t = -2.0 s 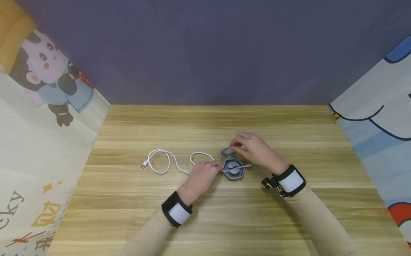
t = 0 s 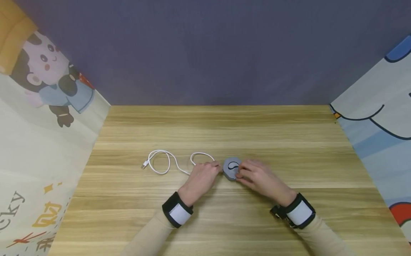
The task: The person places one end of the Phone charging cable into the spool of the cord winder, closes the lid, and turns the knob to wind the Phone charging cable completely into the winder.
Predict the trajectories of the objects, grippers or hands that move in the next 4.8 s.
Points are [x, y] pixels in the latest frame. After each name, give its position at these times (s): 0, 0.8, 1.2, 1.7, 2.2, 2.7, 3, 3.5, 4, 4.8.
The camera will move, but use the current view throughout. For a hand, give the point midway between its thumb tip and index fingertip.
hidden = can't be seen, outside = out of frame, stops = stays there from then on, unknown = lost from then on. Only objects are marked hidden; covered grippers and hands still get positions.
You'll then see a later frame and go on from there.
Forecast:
left hand: [218, 173] [218, 173] [218, 174] [219, 174] [228, 171] [238, 170] [238, 170] [237, 169] [237, 165] [232, 163]
right hand: [239, 181] [240, 181] [240, 182] [240, 182] [240, 183] [241, 183] [242, 182] [244, 173] [246, 164] [241, 163]

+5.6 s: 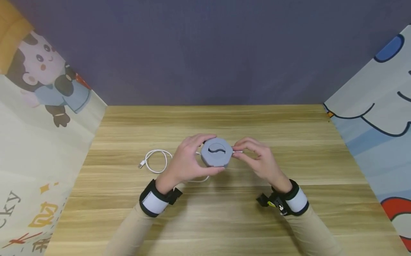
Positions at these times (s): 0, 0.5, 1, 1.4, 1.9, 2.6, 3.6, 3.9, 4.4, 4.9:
gray hexagonal cord winder: [216, 153] [215, 153] [213, 153] [206, 150] [204, 151] [202, 151] [207, 153] stops
white phone charging cable: [199, 181] [199, 183] [197, 183] [197, 178] [224, 149] [226, 148] [229, 152] stops
left hand: [221, 154] [219, 154] [217, 154] [211, 152] [208, 151] [206, 151] [211, 153] stops
right hand: [234, 155] [236, 153] [239, 153] [250, 150] [256, 149] [262, 145] [241, 155] [231, 155] stops

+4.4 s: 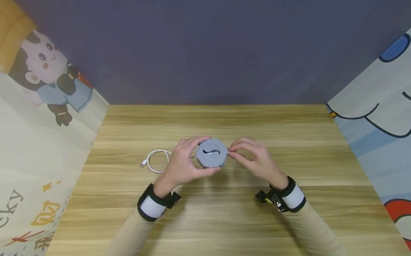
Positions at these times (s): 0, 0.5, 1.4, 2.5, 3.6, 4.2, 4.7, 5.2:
gray hexagonal cord winder: [211, 154] [211, 154] [205, 152] [204, 153] [201, 153] [204, 154] [206, 156] [210, 157]
left hand: [215, 155] [216, 156] [209, 154] [208, 154] [205, 153] [208, 155] [211, 157] [214, 159]
right hand: [231, 156] [234, 155] [244, 152] [252, 151] [261, 147] [245, 156] [239, 156] [230, 158]

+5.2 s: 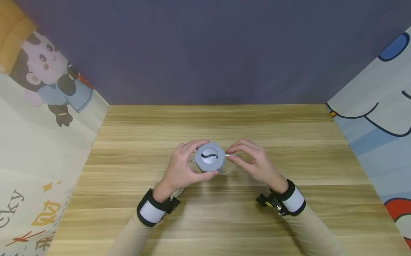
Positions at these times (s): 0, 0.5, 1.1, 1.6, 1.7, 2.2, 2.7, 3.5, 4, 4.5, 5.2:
gray hexagonal cord winder: [209, 157] [207, 157] [206, 157] [205, 156] [205, 156] [205, 157] [205, 157] [203, 156] [201, 156] [201, 156] [208, 158]
left hand: [214, 159] [212, 158] [211, 158] [209, 157] [209, 157] [209, 158] [209, 157] [207, 157] [205, 157] [205, 157] [212, 159]
right hand: [230, 157] [234, 157] [241, 155] [245, 153] [246, 153] [248, 153] [250, 152] [259, 150] [261, 148] [255, 154] [233, 158]

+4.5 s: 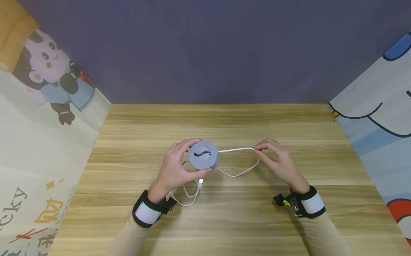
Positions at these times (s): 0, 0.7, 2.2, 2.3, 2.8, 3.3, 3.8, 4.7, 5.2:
gray hexagonal cord winder: [203, 155] [210, 157] [208, 157] [208, 157] [206, 157] [204, 157] [206, 158] [207, 156] [212, 156]
left hand: [207, 156] [214, 159] [212, 159] [212, 159] [210, 160] [208, 159] [211, 159] [212, 156] [217, 156]
right hand: [257, 153] [235, 157] [241, 155] [242, 154] [248, 153] [252, 151] [251, 152] [244, 152] [216, 164]

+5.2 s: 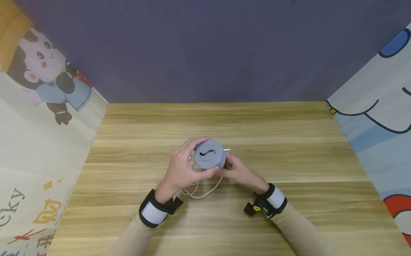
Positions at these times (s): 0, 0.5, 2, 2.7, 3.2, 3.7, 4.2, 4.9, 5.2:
gray hexagonal cord winder: [209, 154] [210, 154] [185, 144] [168, 141] [158, 140] [156, 139] [153, 139] stops
white phone charging cable: [227, 149] [228, 151] [204, 163] [202, 161] stops
left hand: [215, 154] [215, 154] [183, 142] [166, 139] [156, 138] [154, 138] [151, 138] [149, 138] [148, 139]
right hand: [214, 163] [200, 181] [236, 174] [254, 166] [264, 164] [267, 164] [271, 164] [281, 166] [284, 164]

